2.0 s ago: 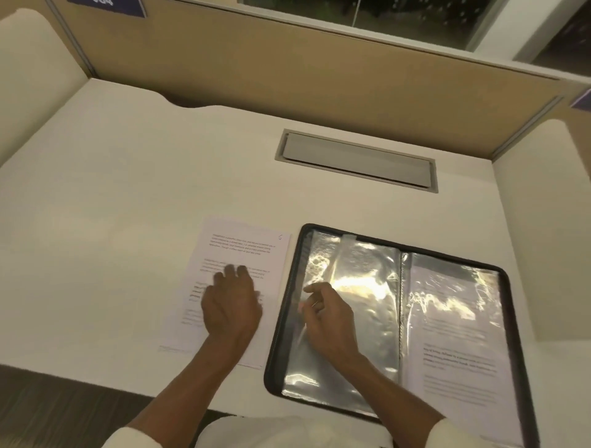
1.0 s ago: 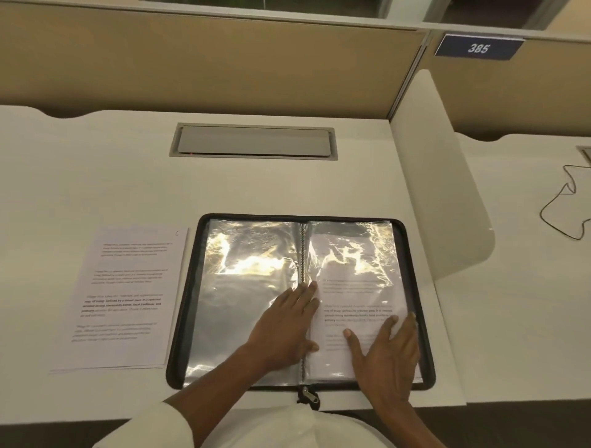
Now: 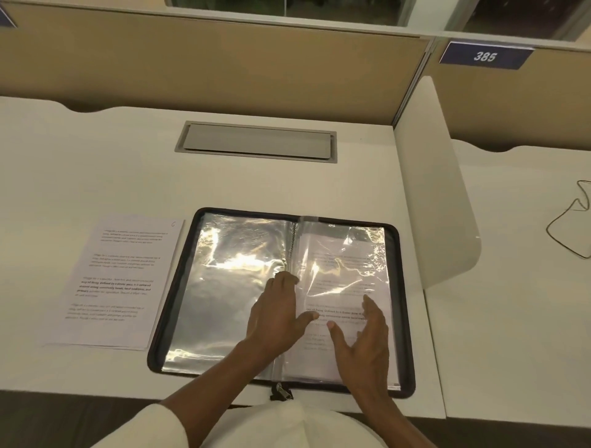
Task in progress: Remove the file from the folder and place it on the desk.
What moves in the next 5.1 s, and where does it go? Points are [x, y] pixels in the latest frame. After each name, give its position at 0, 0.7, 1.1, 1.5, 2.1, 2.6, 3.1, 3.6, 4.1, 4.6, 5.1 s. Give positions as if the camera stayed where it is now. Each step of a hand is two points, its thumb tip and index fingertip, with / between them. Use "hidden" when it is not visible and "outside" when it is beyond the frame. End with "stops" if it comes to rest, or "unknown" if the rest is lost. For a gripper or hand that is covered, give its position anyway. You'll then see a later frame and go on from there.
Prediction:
clear plastic sleeve: [332, 297] [308, 297] [263, 296] [247, 291] [238, 293] stops
left hand: [318, 309]/[298, 279] [282, 310]/[262, 292] [262, 284]/[245, 286] [246, 268]/[226, 287] [206, 295]/[182, 296] [185, 295]/[182, 293] [274, 277]/[267, 271] [319, 300]/[314, 277] [326, 224]/[327, 257] [318, 234]/[316, 250] [318, 240]/[319, 250]
right hand: [331, 322]/[365, 298] [315, 300]/[344, 288] [288, 298]/[293, 280] [236, 327]/[227, 297] [294, 315]/[300, 276] [347, 274]/[368, 243] [346, 275]/[372, 230] [366, 273]/[380, 242] [354, 286]/[358, 257] [355, 252]/[353, 239] [309, 223]/[323, 232]

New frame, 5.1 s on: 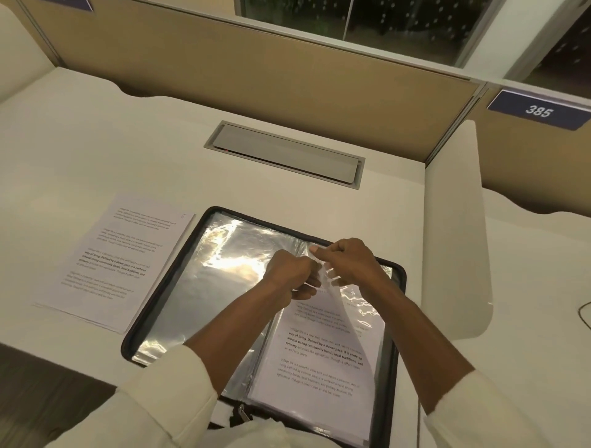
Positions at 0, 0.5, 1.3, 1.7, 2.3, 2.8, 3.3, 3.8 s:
printed paper sheet: [319, 349] [319, 349] [330, 337] [333, 331] [350, 261] [364, 191] [349, 164] [242, 222]
clear plastic sleeve: [321, 342] [321, 342] [331, 331] stops
left hand: [318, 264]/[316, 275] [312, 249]/[324, 272] [332, 307]/[315, 293] [323, 347]/[301, 309] [321, 355]/[300, 314] [321, 355]/[299, 314] [310, 313]/[287, 277] [215, 233]/[213, 224]
right hand: [311, 245]/[324, 258] [311, 250]/[322, 247] [343, 274]/[357, 272] [364, 271]/[369, 261] [372, 205]/[380, 203] [393, 138]/[399, 135] [388, 107]/[396, 109] [278, 146]/[282, 145]

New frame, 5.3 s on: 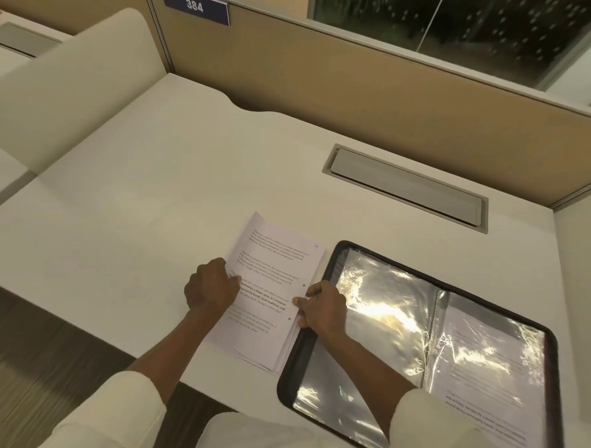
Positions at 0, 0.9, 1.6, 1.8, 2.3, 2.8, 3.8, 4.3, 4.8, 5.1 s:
clear plastic sleeve: [489, 381] [489, 381] [489, 381] [484, 397] [474, 394] [437, 377] [386, 357] [381, 346] stops
left hand: [238, 276]/[224, 273] [373, 327]/[362, 315] [439, 430]/[446, 366] [440, 428]/[446, 364] [462, 416]/[451, 355] [417, 391]/[391, 328] [443, 371]/[417, 333] [418, 379]/[391, 327] [430, 393]/[394, 327] [430, 369]/[405, 337]
right hand: [294, 301]/[309, 296] [375, 336]/[378, 331] [474, 416]/[550, 426] [476, 417]/[541, 417] [472, 420]/[519, 402] [469, 400]/[487, 391] [385, 423]/[371, 369] [444, 405]/[433, 372] [497, 354]/[520, 331] [498, 352]/[529, 328]

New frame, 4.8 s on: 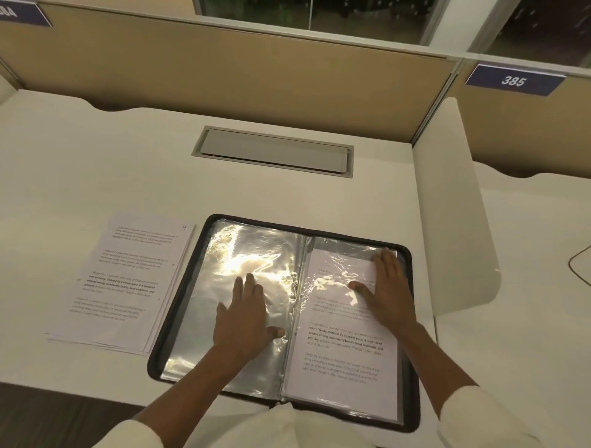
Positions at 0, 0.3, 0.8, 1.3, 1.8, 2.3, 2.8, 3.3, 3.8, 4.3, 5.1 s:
printed paper sheet: [346, 328] [346, 328] [346, 328] [346, 328] [346, 328] [344, 331] [344, 327] [356, 277] [359, 201] [346, 153] [243, 260]
left hand: [288, 329]/[255, 279] [288, 308]/[266, 287] [339, 253]/[329, 275] [342, 241]/[341, 268] [339, 259]/[341, 266] [339, 244]/[346, 261] [337, 315]/[316, 273] [341, 323]/[317, 279] [340, 325]/[318, 281] [335, 322]/[319, 280] [212, 277]/[213, 266]
right hand: [352, 279]/[375, 254] [356, 277]/[381, 249] [353, 254]/[360, 245] [347, 265]/[352, 245] [345, 232]/[358, 255] [358, 270]/[364, 261] [367, 265]/[369, 258] [362, 218]/[366, 212] [385, 143]/[382, 142] [384, 90]/[386, 96] [261, 177]/[268, 175]

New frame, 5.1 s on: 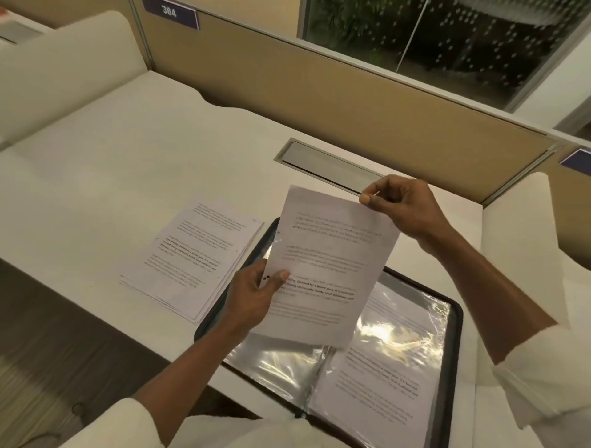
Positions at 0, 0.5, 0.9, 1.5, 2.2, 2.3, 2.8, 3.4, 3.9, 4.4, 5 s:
printed paper sheet: [323, 266] [228, 248] [201, 247] [203, 254] [195, 251] stops
clear plastic sleeve: [386, 368] [386, 368] [386, 368] [386, 368] [386, 368] [386, 368] [386, 368] [370, 343] [358, 337] [301, 312] [292, 309]
left hand: [287, 272]/[288, 263] [196, 241]/[196, 241] [173, 235]/[165, 241] [175, 240]/[161, 236] [262, 268]/[251, 260] [287, 290]/[280, 278] [317, 333]/[299, 297] [372, 322]/[356, 320] [369, 314]/[354, 324] [304, 279]/[294, 281] [287, 277]/[274, 263]
right hand: [360, 197]/[365, 198] [267, 257]/[267, 252] [227, 259]/[231, 257] [226, 266]/[240, 254] [291, 298]/[307, 287] [316, 311]/[333, 301] [361, 367]/[421, 370] [360, 365]/[398, 340] [347, 363]/[354, 344] [381, 351]/[366, 338] [416, 331]/[434, 309]

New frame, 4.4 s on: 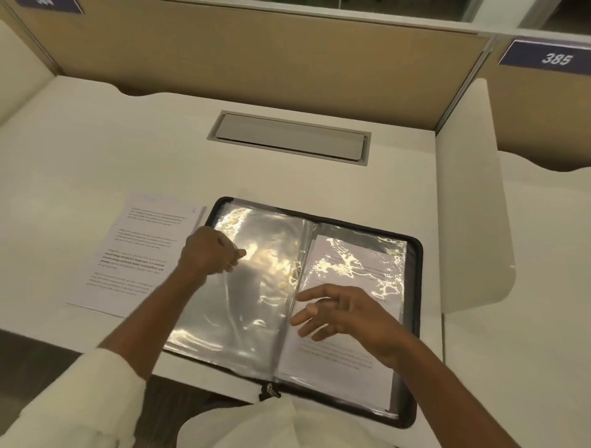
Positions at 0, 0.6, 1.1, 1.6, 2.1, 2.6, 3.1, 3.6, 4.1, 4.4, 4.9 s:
printed paper sheet: [344, 319] [344, 319] [344, 319] [344, 319] [344, 319] [344, 319] [340, 319] [346, 319] [361, 274] [370, 219] [361, 128]
left hand: [244, 255]/[233, 259] [234, 257]/[216, 246] [226, 254]/[208, 240] [334, 250]/[322, 267] [341, 240]/[343, 254] [337, 246]/[343, 256] [340, 239]/[346, 252] [342, 285]/[323, 265] [353, 324]/[324, 266] [352, 325]/[325, 271] [351, 322]/[327, 271]
right hand: [309, 309]/[302, 298] [373, 277]/[389, 251] [378, 273]/[392, 247] [372, 244]/[379, 230] [355, 261]/[358, 246] [351, 236]/[361, 240] [360, 243]/[355, 240] [358, 260]/[366, 246] [363, 217]/[373, 208] [380, 159]/[382, 156] [384, 68]/[391, 73]

